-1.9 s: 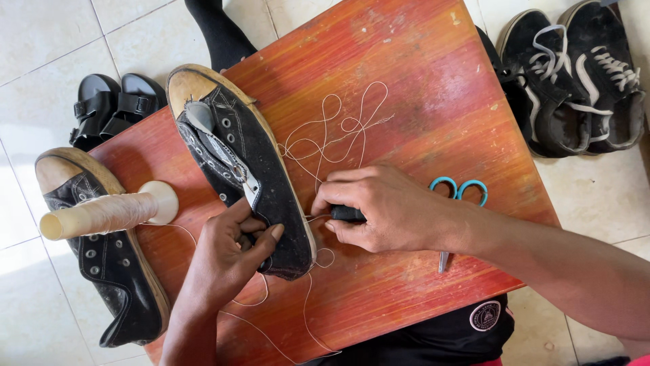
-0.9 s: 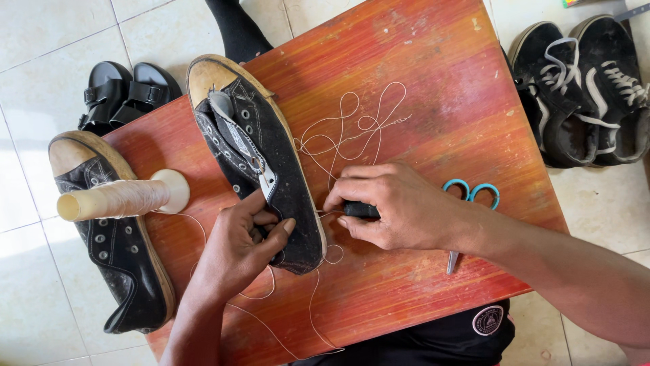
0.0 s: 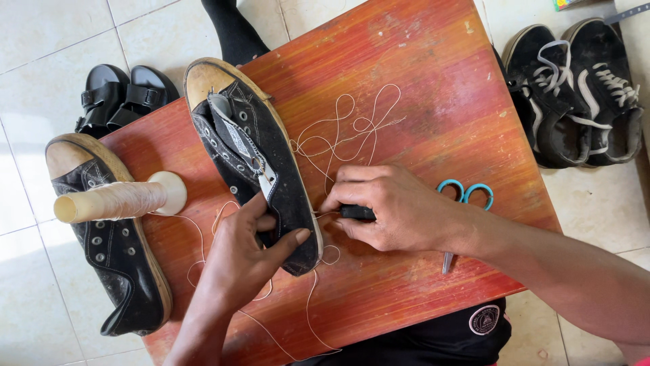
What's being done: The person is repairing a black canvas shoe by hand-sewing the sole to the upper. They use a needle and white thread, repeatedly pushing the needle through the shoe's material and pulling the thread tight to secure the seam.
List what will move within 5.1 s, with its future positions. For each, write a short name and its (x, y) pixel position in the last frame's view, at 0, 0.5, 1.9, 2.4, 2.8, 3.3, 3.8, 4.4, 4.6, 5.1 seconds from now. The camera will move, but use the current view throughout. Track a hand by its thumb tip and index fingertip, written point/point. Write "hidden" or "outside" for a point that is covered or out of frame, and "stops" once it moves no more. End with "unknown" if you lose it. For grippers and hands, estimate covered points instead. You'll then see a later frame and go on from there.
black-handled sewing awl: (352, 211) (352, 212) (351, 213) (350, 213) (352, 213) (347, 223) (353, 211) (360, 197) (359, 200) (367, 191)
left hand: (306, 233)/(297, 217) (299, 238)/(296, 212) (299, 237)/(295, 213) (301, 237)/(295, 211) (301, 237)/(298, 211) (301, 236)/(297, 214) (294, 221)/(292, 225) (299, 237)/(295, 222) (299, 230)/(296, 231) (298, 239)/(284, 236)
right hand: (335, 220)/(326, 215) (329, 228)/(320, 217) (328, 225)/(321, 218) (331, 226)/(319, 219) (338, 226)/(326, 217) (320, 229)/(323, 221) (332, 218)/(340, 217) (327, 210)/(339, 214) (332, 212)/(342, 215) (344, 202)/(353, 206)

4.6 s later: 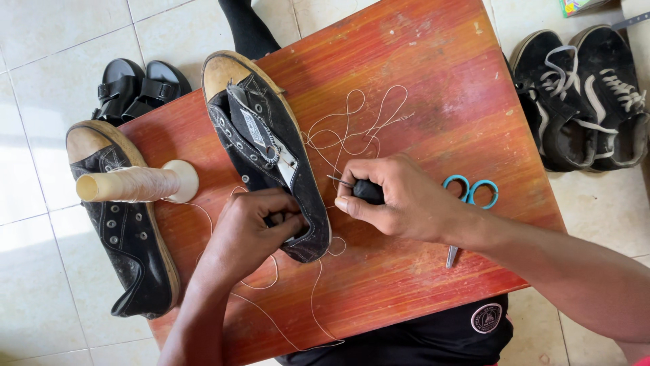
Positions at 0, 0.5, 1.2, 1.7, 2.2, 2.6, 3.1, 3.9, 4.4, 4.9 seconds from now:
black-handled sewing awl: (366, 190) (374, 181) (373, 211) (364, 214) (363, 212) (362, 210) (396, 182) (394, 157) (362, 213) (372, 199)
white thread: (347, 134) (347, 135) (347, 138) (345, 139) (346, 139) (347, 139) (348, 162) (340, 159) (338, 163) (342, 181)
left hand: (306, 220)/(302, 221) (304, 229)/(290, 226) (299, 226)/(291, 226) (304, 228)/(293, 222) (305, 228)/(295, 222) (306, 231)/(293, 225) (304, 230)/(294, 222) (294, 219)/(286, 222) (297, 218)/(291, 216) (298, 223)/(292, 219)
right hand: (339, 201)/(349, 205) (351, 192)/(360, 196) (356, 216)/(352, 211) (347, 225)/(354, 221) (349, 221)/(355, 218) (345, 218)/(348, 220) (371, 166)/(360, 171) (355, 158)/(389, 153) (338, 220)/(349, 205) (350, 218)/(361, 205)

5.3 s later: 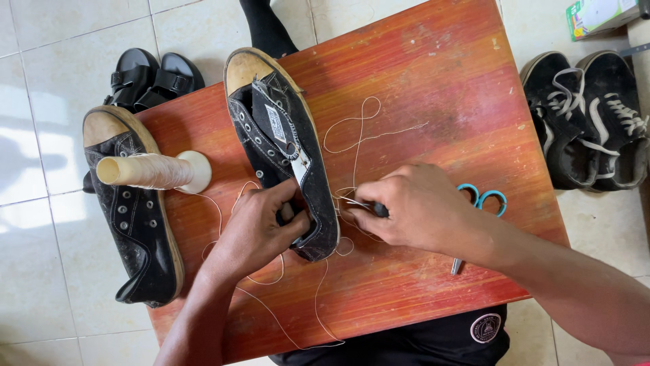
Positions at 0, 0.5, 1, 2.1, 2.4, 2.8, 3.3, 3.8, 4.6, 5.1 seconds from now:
black-handled sewing awl: (379, 209) (411, 187) (387, 207) (376, 199) (412, 171) (438, 136) (391, 191) (386, 194) (377, 198) (375, 206)
white thread: (354, 183) (361, 184) (360, 172) (357, 161) (363, 170) (375, 170) (369, 164) (392, 147) stops
right hand: (356, 220)/(366, 215) (364, 201)/(420, 176) (351, 207)/(360, 208) (358, 193)/(360, 182) (372, 169)/(384, 172) (428, 115)/(431, 94) (371, 193)/(382, 195) (366, 191)/(353, 178) (362, 201)/(364, 196) (355, 199)/(356, 188)

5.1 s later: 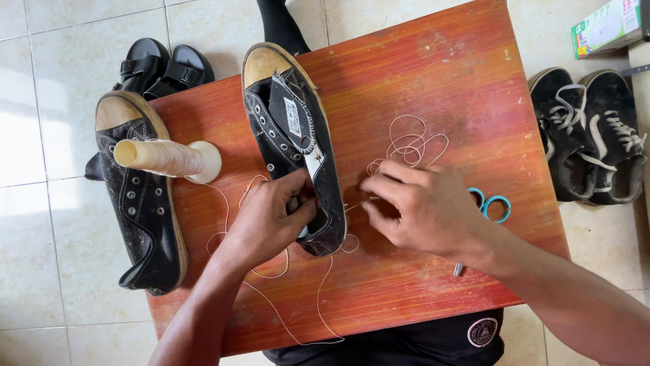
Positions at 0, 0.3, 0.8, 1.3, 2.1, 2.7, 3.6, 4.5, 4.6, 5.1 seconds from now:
white thread: (406, 149) (406, 150) (406, 150) (407, 148) (401, 154) (285, 211) (306, 205) (312, 211) (313, 205) (302, 193)
left hand: (320, 204)/(312, 205) (323, 217)/(302, 218) (323, 207)/(285, 222) (309, 210)/(276, 220) (289, 201)/(249, 219) (239, 216)/(216, 242) (320, 221)/(312, 218) (315, 208)/(320, 197) (322, 213)/(327, 205) (299, 198)/(258, 226)
right hand: (365, 198)/(366, 187) (367, 212)/(374, 206) (366, 217)/(378, 209) (362, 215)/(373, 206) (324, 253)/(300, 212) (336, 246)/(328, 210) (334, 246)/(334, 208) (332, 246)/(337, 204) stops

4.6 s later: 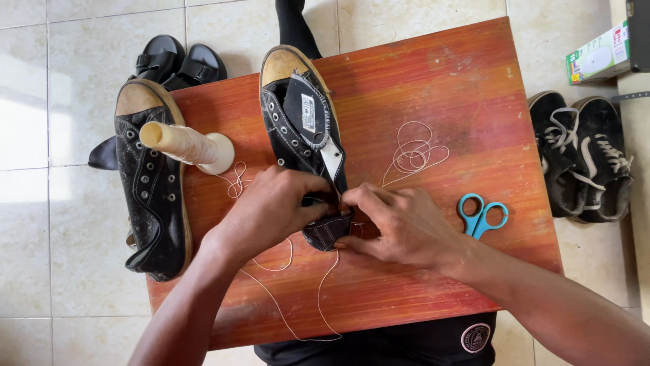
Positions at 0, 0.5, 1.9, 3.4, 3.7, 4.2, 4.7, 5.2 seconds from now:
white thread: (320, 201) (312, 188) (286, 188) (270, 184) (255, 170) (250, 169) (266, 178) (261, 160)
left hand: (329, 209)/(334, 202) (308, 193)/(267, 217) (250, 166)/(246, 207) (252, 176)/(225, 164) (333, 208)/(337, 189) (326, 209)/(292, 214) (228, 176)/(228, 208) (307, 183)/(302, 163)
right hand: (336, 243)/(343, 202) (338, 243)/(342, 200) (338, 243)/(342, 201) (333, 240)/(346, 199) (333, 242)/(344, 198) (338, 243)/(340, 198) (337, 241)/(340, 195) (342, 242)/(351, 188)

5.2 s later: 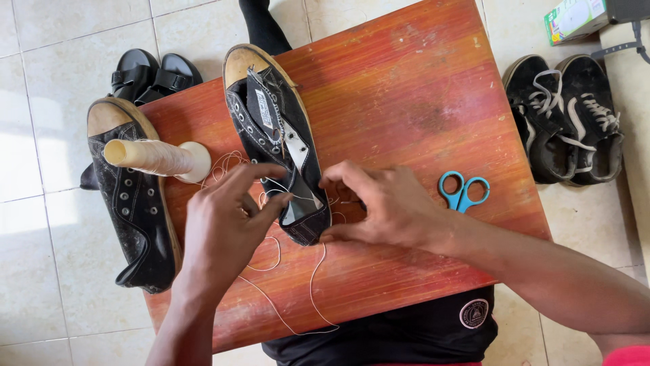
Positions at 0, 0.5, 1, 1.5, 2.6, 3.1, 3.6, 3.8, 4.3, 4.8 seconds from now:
black-handled sewing awl: hidden (365, 189) (371, 170) (370, 185) hidden hidden hidden hidden hidden hidden
white thread: (229, 167) (227, 175) (224, 177) (224, 177) (223, 178) (224, 178) (232, 176) (235, 178) (227, 183) (227, 183)
left hand: (279, 184)/(271, 165) (309, 209)/(310, 198) (309, 208)/(296, 211) (302, 201)/(273, 210) (300, 210)/(298, 203) (290, 204)/(266, 215) (266, 205)/(242, 220) (235, 207)/(210, 231) (219, 235)/(209, 210) (340, 212)/(283, 196)
right hand: (322, 238)/(326, 183) (351, 195)/(364, 192) (364, 174)/(378, 169) (361, 187)/(375, 182) (325, 234)/(297, 187) (326, 235)/(299, 188) (318, 242)/(291, 199) (319, 242)/(294, 198) (348, 204)/(340, 172) (360, 189)/(330, 163)

